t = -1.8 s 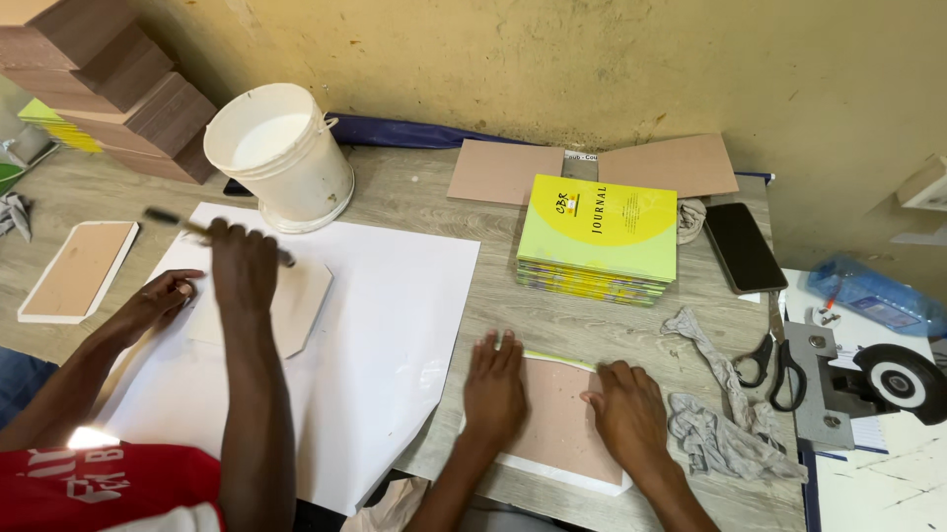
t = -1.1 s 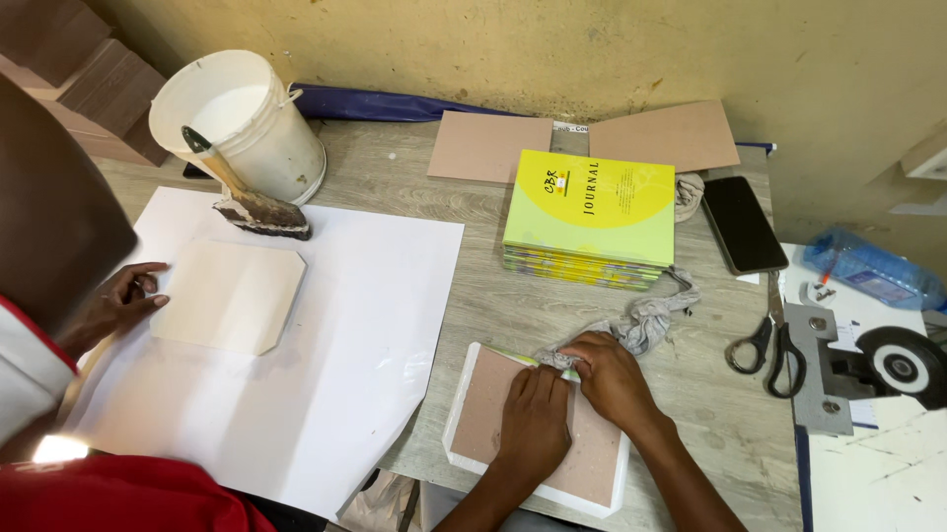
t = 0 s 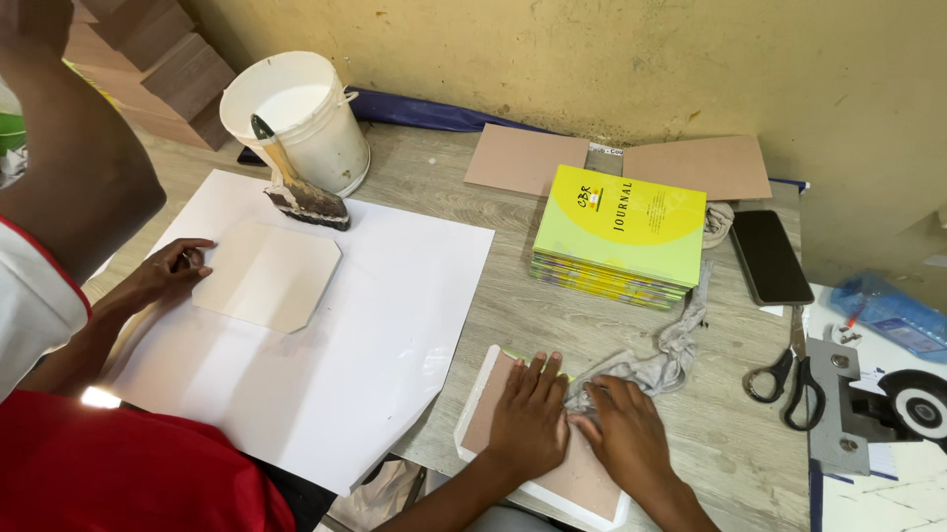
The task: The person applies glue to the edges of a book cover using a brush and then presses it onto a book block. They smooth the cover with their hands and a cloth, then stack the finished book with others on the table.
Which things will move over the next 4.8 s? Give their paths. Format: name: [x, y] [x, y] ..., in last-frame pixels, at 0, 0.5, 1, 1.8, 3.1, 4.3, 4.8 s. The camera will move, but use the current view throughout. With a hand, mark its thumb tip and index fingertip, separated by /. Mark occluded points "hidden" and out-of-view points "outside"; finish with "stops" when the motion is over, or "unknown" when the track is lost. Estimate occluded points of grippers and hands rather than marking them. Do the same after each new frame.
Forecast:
brown cover board with green and white paper edges: [545, 439] [552, 430] [553, 432] [556, 432] [534, 479] [572, 453] [568, 445]
grey cloth rag: [651, 359] [634, 346] [608, 320] [729, 354] [716, 373] [716, 373] [684, 378]
left hand: [567, 417]/[566, 376] [563, 402]/[545, 354] [545, 394]/[535, 387] [517, 441]/[518, 420] [504, 445]/[526, 417] [596, 427]/[617, 404] [592, 422]/[604, 410]
right hand: [582, 417]/[592, 389] [569, 399]/[567, 381] [515, 348]/[510, 362] [668, 380]/[694, 386] [561, 443]/[548, 401] [670, 419]/[688, 388] [653, 430]/[650, 442]

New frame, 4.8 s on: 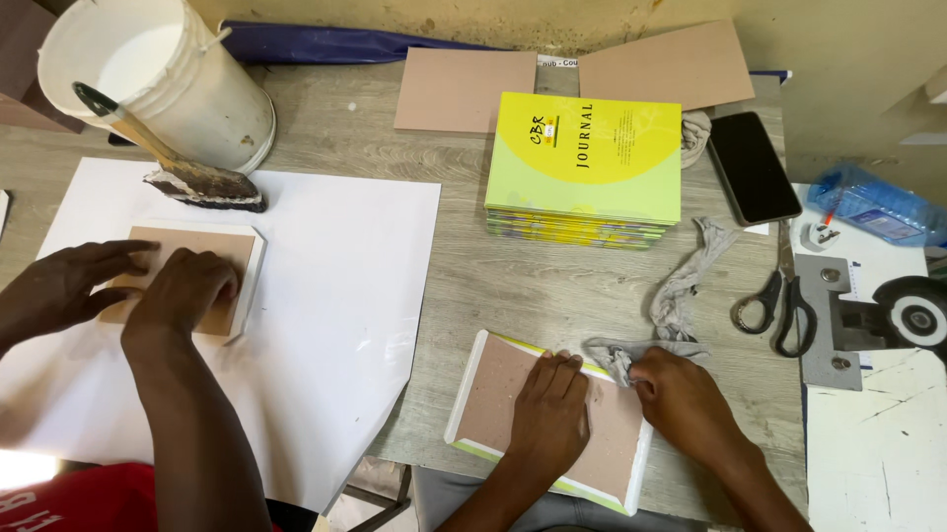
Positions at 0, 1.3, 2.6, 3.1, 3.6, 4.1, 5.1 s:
grey cloth rag: [666, 322] [661, 317] [714, 333] stops
left hand: [573, 392]/[585, 378] [562, 378]/[533, 357] [496, 385]/[491, 364] [514, 380]/[503, 352] [550, 389]/[550, 355] [580, 386]/[578, 361] [610, 371]/[614, 359]
right hand: [638, 384]/[637, 398] [593, 358]/[590, 371] [568, 343]/[561, 323] [652, 393]/[641, 379] [643, 393]/[636, 378] [647, 382]/[652, 384] [642, 395]/[635, 374]

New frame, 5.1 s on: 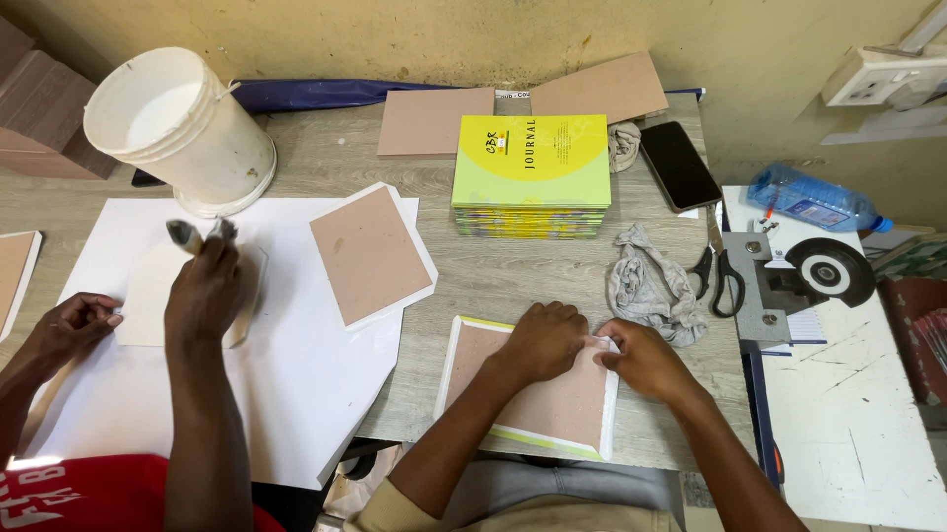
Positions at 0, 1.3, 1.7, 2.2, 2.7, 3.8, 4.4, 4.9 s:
brown cover board with green and white paper edges: [528, 387] [526, 397] [529, 394] [523, 408] [518, 406] [619, 439] [620, 457] [621, 458]
grey cloth rag: [653, 293] [562, 298] [544, 283] [600, 311] [620, 331] stops
left hand: [574, 342]/[578, 334] [555, 371]/[561, 362] [546, 366]/[547, 358] [524, 386]/[535, 360] [497, 432]/[506, 413] [525, 396]/[526, 395] [515, 413]/[521, 428] [523, 408]/[534, 388]
right hand: [604, 361]/[598, 345] [576, 347]/[570, 354] [553, 335]/[553, 346] [642, 336]/[638, 354] [471, 331]/[477, 338] [536, 387]/[540, 400] [531, 418]/[523, 411] [546, 401]/[537, 396]

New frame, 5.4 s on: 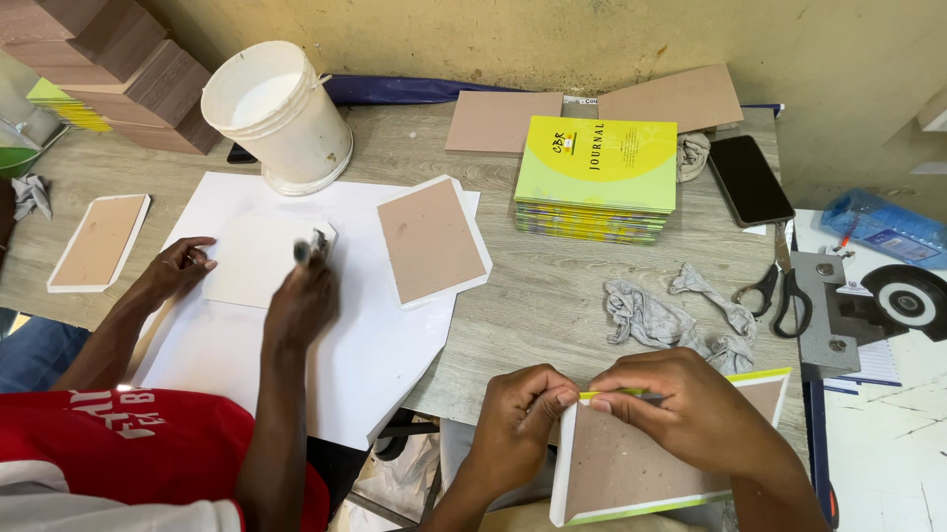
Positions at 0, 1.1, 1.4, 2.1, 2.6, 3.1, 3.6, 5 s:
brown cover board with green and white paper edges: [666, 446] [509, 414] [507, 435] [501, 438] [499, 423] [533, 386] [545, 392] [527, 373]
left hand: [573, 387]/[576, 409] [554, 396]/[565, 390] [563, 415]/[559, 415] [548, 368]/[550, 389] [528, 371]/[517, 388] [497, 315]/[502, 340] [496, 309]/[510, 313] [545, 337]/[577, 309]
right hand: [589, 404]/[588, 406] [591, 402]/[576, 353] [581, 407]/[584, 406] [565, 391]/[547, 372] [548, 359]/[549, 365] [604, 321]/[590, 301] [603, 322]/[592, 315] [602, 365]/[609, 335]

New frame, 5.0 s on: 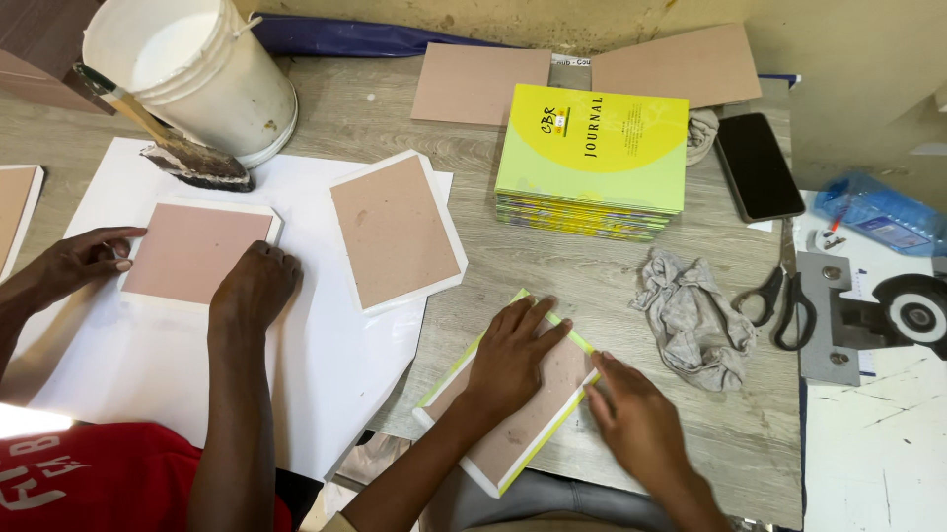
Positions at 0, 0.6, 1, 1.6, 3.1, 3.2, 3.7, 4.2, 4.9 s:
brown cover board with green and white paper edges: [511, 393] [510, 394] [514, 398] [509, 400] [527, 407] [524, 400] [607, 448] [653, 530] [652, 528]
grey cloth rag: [692, 322] [578, 275] [578, 270] [574, 268] [676, 357] stops
left hand: [530, 350]/[567, 321] [535, 349]/[546, 347] [534, 348]/[543, 350] [530, 346]/[543, 348] [453, 457]/[453, 442] [454, 453]/[454, 435] [509, 464]/[516, 439] [567, 480]/[578, 466] [566, 466]/[568, 468]
right hand: [594, 384]/[602, 350] [555, 329]/[552, 330] [531, 300]/[531, 306] [529, 288]/[531, 296] [607, 388]/[642, 416] [621, 395]/[636, 433] [701, 423]/[719, 376] [577, 462]/[586, 475] [574, 459]/[573, 468]

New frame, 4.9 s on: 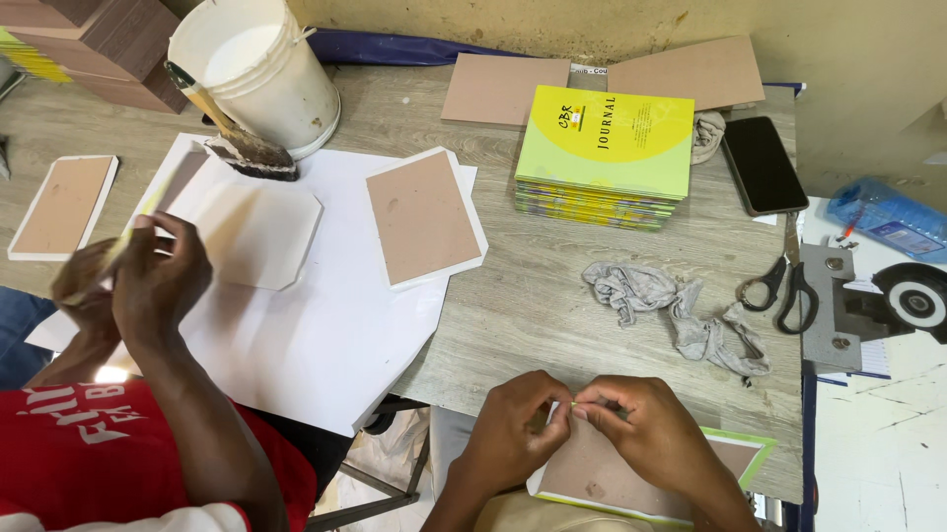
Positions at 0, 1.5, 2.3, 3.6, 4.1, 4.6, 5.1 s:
brown cover board with green and white paper edges: [644, 465] [546, 417] [511, 480] [568, 430] [549, 355] [556, 363] [532, 384]
left hand: [567, 408]/[569, 410] [514, 384]/[535, 384] [545, 395]/[549, 415] [517, 354]/[509, 373] [527, 288]/[527, 270] [558, 309]/[563, 279] [542, 349]/[566, 329]
right hand: [576, 408]/[574, 417] [629, 399]/[614, 380] [555, 393]/[552, 391] [616, 358]/[599, 353] [600, 290]/[596, 279] [583, 331]/[580, 295] [673, 344]/[676, 314]

